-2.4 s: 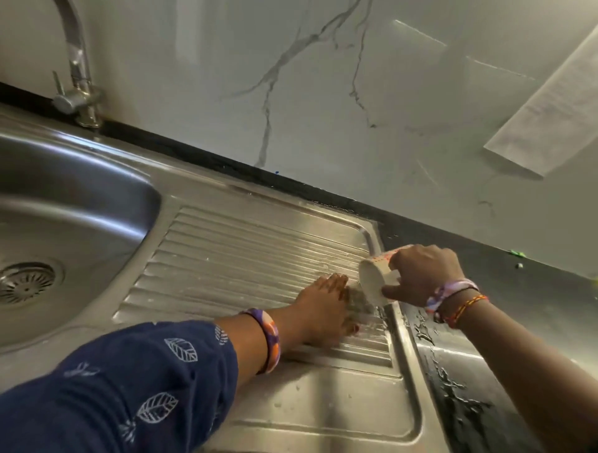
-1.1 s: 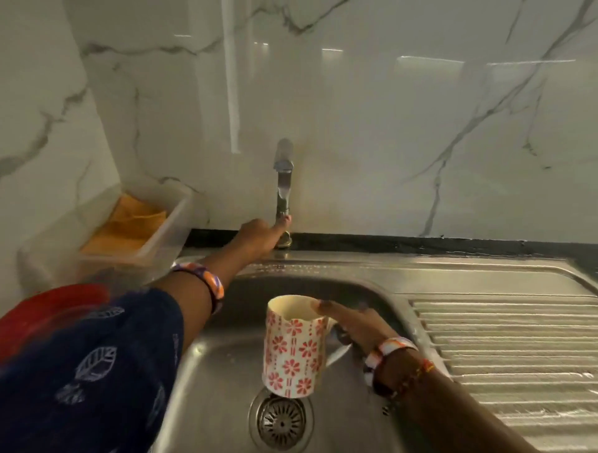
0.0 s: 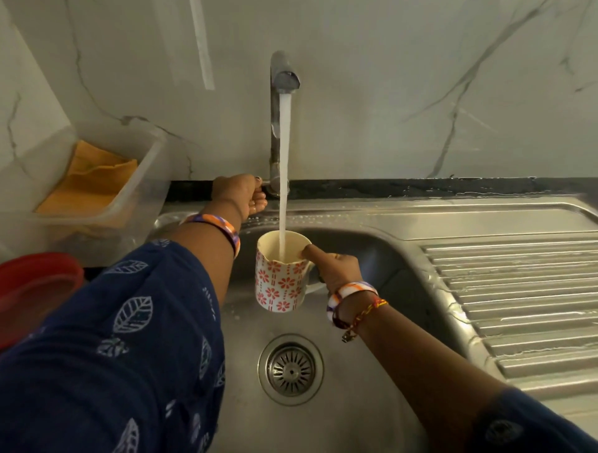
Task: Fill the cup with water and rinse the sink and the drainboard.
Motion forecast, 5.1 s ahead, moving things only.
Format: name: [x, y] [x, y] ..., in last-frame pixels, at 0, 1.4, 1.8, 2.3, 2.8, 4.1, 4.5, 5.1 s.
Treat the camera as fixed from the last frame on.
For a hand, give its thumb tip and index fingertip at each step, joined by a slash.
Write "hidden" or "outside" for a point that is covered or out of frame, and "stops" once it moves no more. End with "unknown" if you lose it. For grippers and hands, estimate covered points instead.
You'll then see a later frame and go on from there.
white mug with red flowers: [282, 273] [285, 271] [282, 273] [285, 277] [287, 287] [419, 249] outside outside
left hand: [260, 182]/[263, 188] [261, 183]/[268, 192] [263, 185]/[269, 194] [264, 183]/[267, 196] [263, 182]/[269, 194] [319, 204]/[319, 195] outside/[588, 272] outside
right hand: [300, 250]/[304, 267] [302, 248]/[304, 269] [299, 252]/[301, 271] [301, 256]/[303, 274] [302, 267]/[307, 286] [466, 202]/[494, 232] unknown

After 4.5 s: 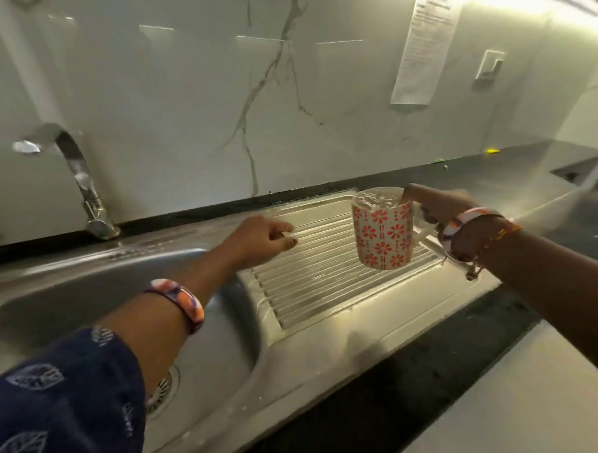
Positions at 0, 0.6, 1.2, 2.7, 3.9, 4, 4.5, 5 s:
white mug with red flowers: [322, 243] [508, 244] [535, 228] [344, 367] [416, 245] [398, 244] [411, 209] [382, 196]
left hand: [299, 242]/[299, 231] [415, 270]/[415, 260] [502, 282]/[467, 262] [239, 393]/[206, 374] [396, 265]/[379, 239] [370, 264]/[352, 242] [343, 250]/[314, 233] [373, 224]/[359, 212]

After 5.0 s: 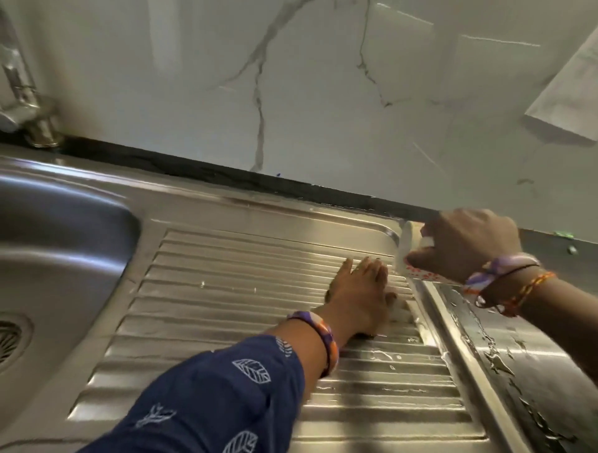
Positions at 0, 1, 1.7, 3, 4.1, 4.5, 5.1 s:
white mug with red flowers: [419, 256] outside outside outside outside outside outside
chrome faucet handle: [9, 116] [9, 116] outside [7, 123] [13, 124] [12, 124] [6, 122]
left hand: [387, 288]/[379, 257] outside outside outside outside outside outside
right hand: [390, 239]/[414, 231] outside/[5, 154] outside outside outside outside outside

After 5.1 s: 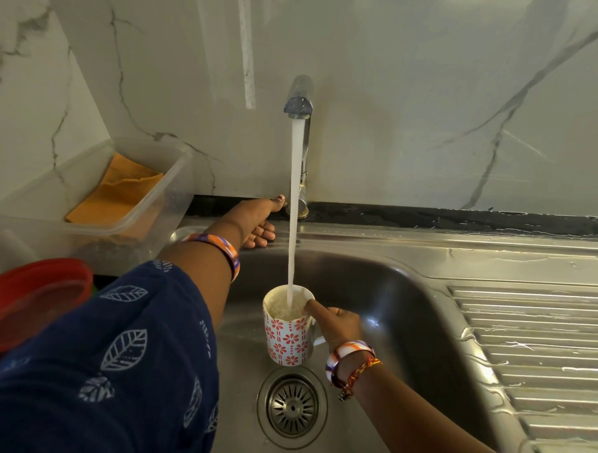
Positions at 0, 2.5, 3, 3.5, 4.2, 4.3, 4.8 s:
white mug with red flowers: [290, 326] hidden hidden [415, 241] [284, 246] [261, 243] [201, 313]
left hand: [284, 195]/[277, 229] [364, 256]/[335, 228] [385, 260]/[374, 230] [266, 254]/[255, 226] [195, 304]/[168, 260] [185, 310]/[166, 266] [143, 384]/[148, 351]

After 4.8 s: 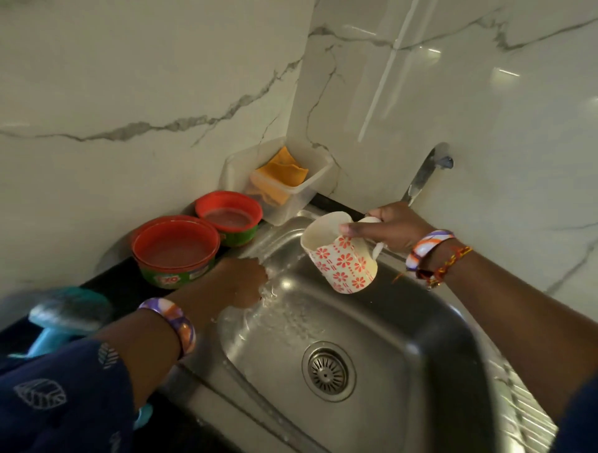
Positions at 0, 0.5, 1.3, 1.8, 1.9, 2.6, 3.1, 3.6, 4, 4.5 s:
white mug with red flowers: [339, 253] outside outside [283, 392] [265, 359] [388, 300] [378, 299] [379, 276] [383, 276] [371, 289]
left hand: [261, 290]/[264, 274] [409, 446]/[392, 408] outside [216, 377]/[215, 359] [212, 358]/[213, 341] [304, 261]/[308, 243] [409, 211]/[390, 220] [385, 223]/[389, 231] stops
right hand: [339, 227]/[355, 237] outside outside [232, 351]/[266, 355] [213, 313]/[238, 313] [372, 254]/[391, 274] [394, 284]/[397, 295] [395, 263]/[398, 274] [399, 264]/[402, 272] [387, 270]/[386, 285]

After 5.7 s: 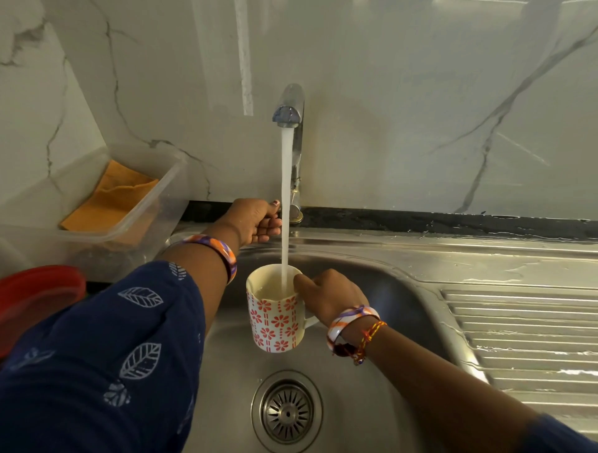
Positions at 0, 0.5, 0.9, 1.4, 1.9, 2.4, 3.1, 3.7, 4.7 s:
white mug with red flowers: [277, 309] [277, 302] [274, 304] [276, 305] [283, 302] [362, 284] [119, 386] outside [315, 278]
left hand: [278, 201]/[280, 216] [278, 201]/[279, 215] [278, 201]/[275, 218] [278, 201]/[271, 215] [298, 190]/[283, 189] [309, 280]/[303, 248] [101, 404]/[117, 361] outside [289, 274]/[292, 281]
right hand: [296, 269]/[298, 297] [298, 267]/[300, 301] [294, 268]/[298, 303] [296, 267]/[301, 304] [304, 261]/[309, 301] [370, 238]/[377, 270] [94, 314]/[127, 335] outside [283, 246]/[318, 232]

